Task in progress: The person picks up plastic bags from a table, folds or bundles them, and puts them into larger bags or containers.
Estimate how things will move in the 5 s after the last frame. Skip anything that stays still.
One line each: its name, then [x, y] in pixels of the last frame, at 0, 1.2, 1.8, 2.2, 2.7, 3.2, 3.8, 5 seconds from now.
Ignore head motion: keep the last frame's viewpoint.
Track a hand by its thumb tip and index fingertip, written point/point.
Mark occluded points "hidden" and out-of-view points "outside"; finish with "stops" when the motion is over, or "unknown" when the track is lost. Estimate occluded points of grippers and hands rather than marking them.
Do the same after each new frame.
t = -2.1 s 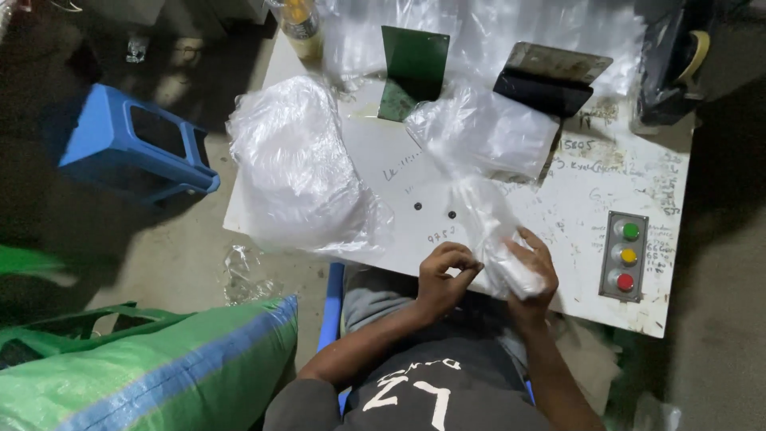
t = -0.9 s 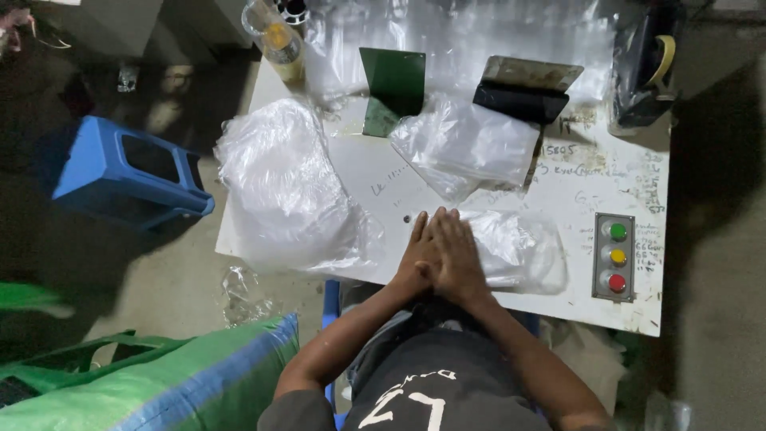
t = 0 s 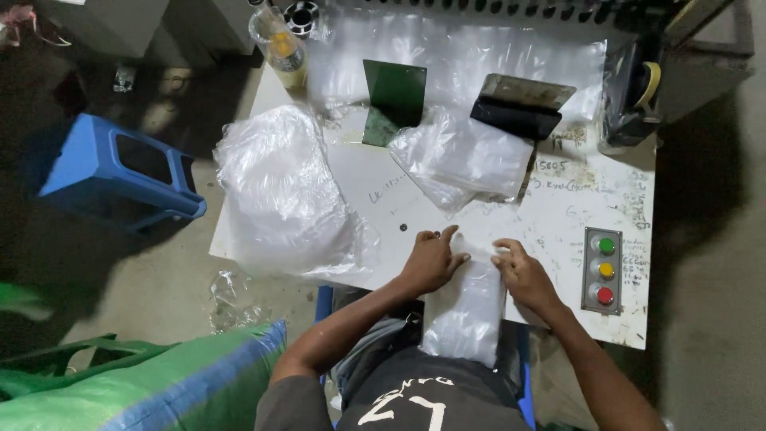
folded bundle of clear plastic bags: [464, 305] [417, 244] [440, 264] [465, 278] [641, 399] hidden hidden hidden
stack of clear plastic bags: hidden hidden hidden hidden hidden [368, 64] [360, 53] [445, 272]
stack of clear plastic bags: hidden hidden hidden hidden hidden [519, 63] [510, 66] [576, 210]
left hand: [468, 257]/[462, 240] [434, 271]/[427, 261] [470, 288]/[472, 289] [478, 284]/[476, 282] [439, 223]/[437, 214] [314, 113]/[315, 142] [336, 50]/[343, 80] [423, 236]/[427, 230]
right hand: [490, 258]/[492, 250] [663, 117]/[659, 132] [581, 197]/[582, 205] [475, 280]/[486, 269] [641, 406]/[649, 393] [603, 238]/[600, 225] [536, 77]/[565, 92] [526, 248]/[474, 244]

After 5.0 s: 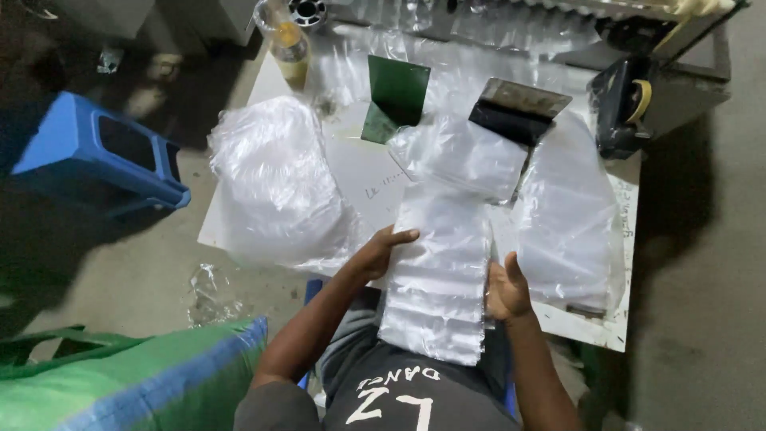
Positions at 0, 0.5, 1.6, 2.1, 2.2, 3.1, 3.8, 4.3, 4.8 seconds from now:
stack of clear plastic bags: [438, 273] [466, 185] [447, 238] [424, 267] [440, 270] [547, 286] [486, 274] [507, 279] [509, 297]
single clear plastic bag: hidden hidden hidden hidden hidden [446, 257] [431, 258] [433, 264] [447, 265]
left hand: [419, 236]/[423, 231] [448, 217]/[442, 203] [409, 234]/[390, 226] [377, 244]/[365, 229] [316, 223]/[301, 213] [409, 228]/[432, 239] [409, 256]/[403, 252] [403, 254]/[407, 244] [407, 255]/[407, 250]
right hand: [517, 253]/[467, 247] [479, 215]/[483, 201] [458, 262]/[457, 253] [454, 301]/[443, 271] [452, 298]/[443, 271] [553, 316]/[570, 297] [492, 299]/[501, 278] [483, 295]/[482, 282] [464, 308]/[460, 293]

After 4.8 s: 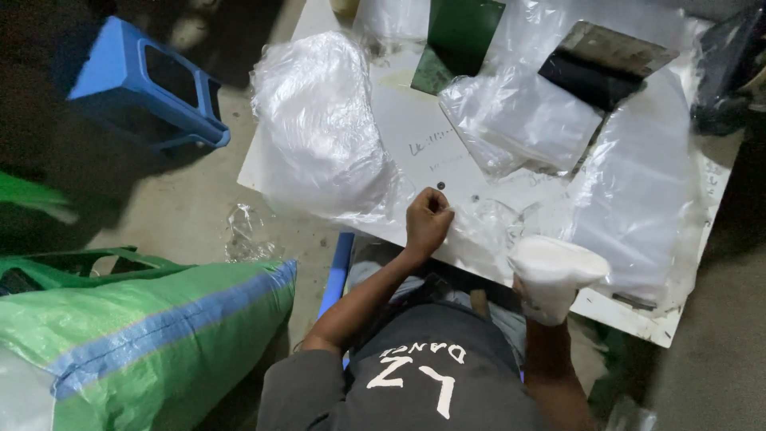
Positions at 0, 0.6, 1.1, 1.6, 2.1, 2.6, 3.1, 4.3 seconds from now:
stack of clear plastic bags: [553, 269] [549, 230] [480, 228] [487, 244] [523, 233] [488, 213] [471, 217] [487, 214]
stack of clear plastic bags: [640, 192] [640, 192] [640, 192] [640, 192] [640, 192] [640, 192] [640, 192] [655, 244]
single clear plastic bag: [488, 227] [465, 218] [486, 214] [502, 207] [509, 197] [486, 204] [475, 220] [493, 218]
left hand: [447, 213]/[447, 207] [426, 198]/[420, 189] [425, 205]/[433, 214] [458, 195]/[456, 192] [475, 226]/[495, 221] [510, 273]/[513, 268] [471, 225]/[482, 202] [568, 266]/[552, 189]
right hand: [501, 275]/[499, 259] [515, 277]/[507, 261] [486, 265]/[477, 245] [523, 274]/[512, 241] [513, 240]/[523, 218] [504, 227]/[503, 223] [497, 193]/[464, 190] [615, 278]/[664, 244]

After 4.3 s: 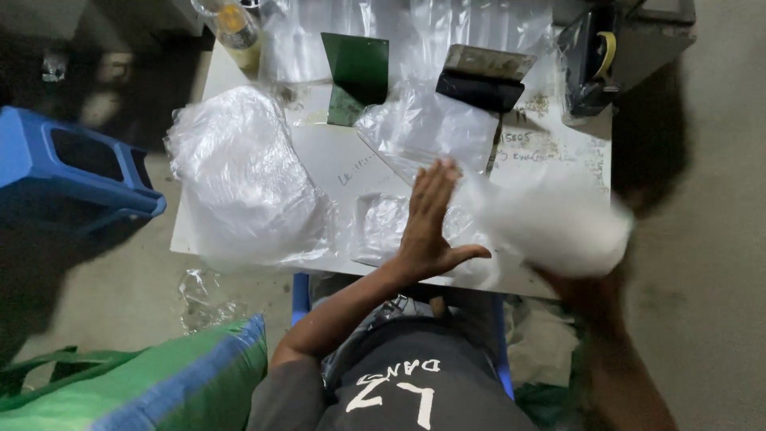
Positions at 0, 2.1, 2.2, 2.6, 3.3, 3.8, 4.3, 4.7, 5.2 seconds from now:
stack of clear plastic bags: [407, 230] [399, 234] [413, 233] [402, 233] [400, 276] [430, 260] [517, 256] [480, 253] [440, 259]
single clear plastic bag: [413, 232] [415, 234] [429, 234] [404, 235] hidden hidden hidden hidden hidden
single clear plastic bag: hidden hidden hidden hidden [289, 221] [282, 200] [443, 219] [443, 224] [428, 238]
left hand: [487, 259]/[453, 196] [369, 238]/[364, 200] [397, 232]/[388, 200] [394, 230]/[372, 198] [320, 236]/[312, 225] [324, 218]/[325, 226] [376, 216]/[403, 227] [385, 226]/[386, 232] [398, 240]/[393, 248]
right hand: [539, 259]/[570, 219] [346, 239]/[347, 208] [351, 239]/[357, 203] [434, 233]/[464, 217] [436, 284]/[412, 252] [445, 264]/[440, 246] [518, 275]/[523, 255] [492, 267]/[498, 238] [450, 262]/[450, 246]

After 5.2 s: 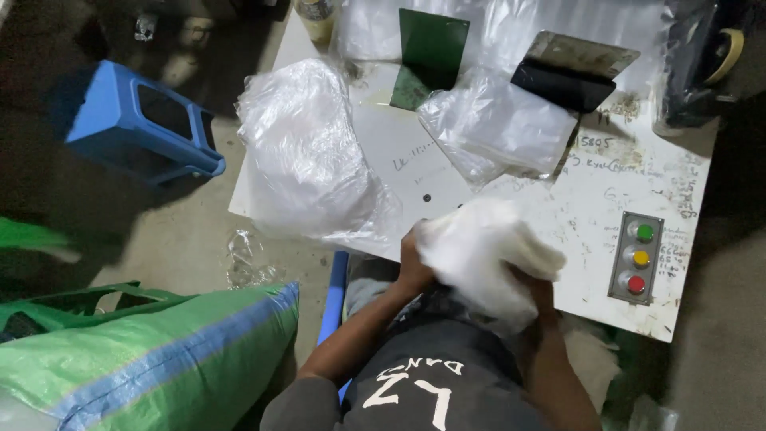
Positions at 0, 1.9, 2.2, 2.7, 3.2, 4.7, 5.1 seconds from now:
stack of clear plastic bags: [491, 257] [491, 241] [494, 242] [484, 272] [479, 287] [462, 218] [487, 223]
single clear plastic bag: [479, 233] [515, 242] [524, 244] [492, 249] [479, 287] [461, 219] [487, 223]
left hand: [447, 230]/[441, 238] [427, 249]/[427, 213] [469, 243]/[482, 217] [482, 240]/[485, 225] [486, 256]/[487, 245] [496, 248]/[496, 249] [483, 195]/[485, 196]
right hand: [497, 262]/[500, 246] [441, 220]/[440, 200] [474, 233]/[507, 198] [497, 243]/[510, 219] [488, 266]/[498, 243] [551, 205]/[551, 216] [505, 222]/[515, 212]

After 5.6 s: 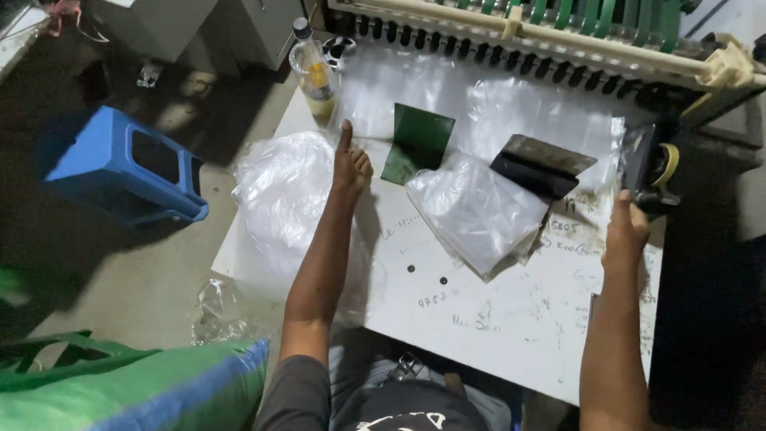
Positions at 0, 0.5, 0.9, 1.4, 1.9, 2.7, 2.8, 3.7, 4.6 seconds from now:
stack of clear plastic bags: [395, 86] [403, 84] [352, 58] [454, 232] [451, 327] [460, 295] [459, 303] [445, 316] [595, 326]
stack of clear plastic bags: [545, 117] [536, 108] [612, 134] [577, 264] stops
left hand: [346, 121]/[353, 143] [381, 86]/[366, 111] [372, 93]/[356, 92] [425, 246]/[424, 226] [442, 317]/[430, 312] [424, 311]/[423, 315] [427, 299]/[427, 298] [406, 290]/[399, 268] [439, 275]/[461, 286]
right hand: [622, 189]/[626, 196] [552, 132]/[567, 158] [607, 174]/[626, 168] [511, 325]/[521, 271] [493, 324]/[477, 322] [482, 344]/[500, 317] [467, 358]/[512, 308] [455, 336]/[457, 318] [584, 344]/[601, 325]

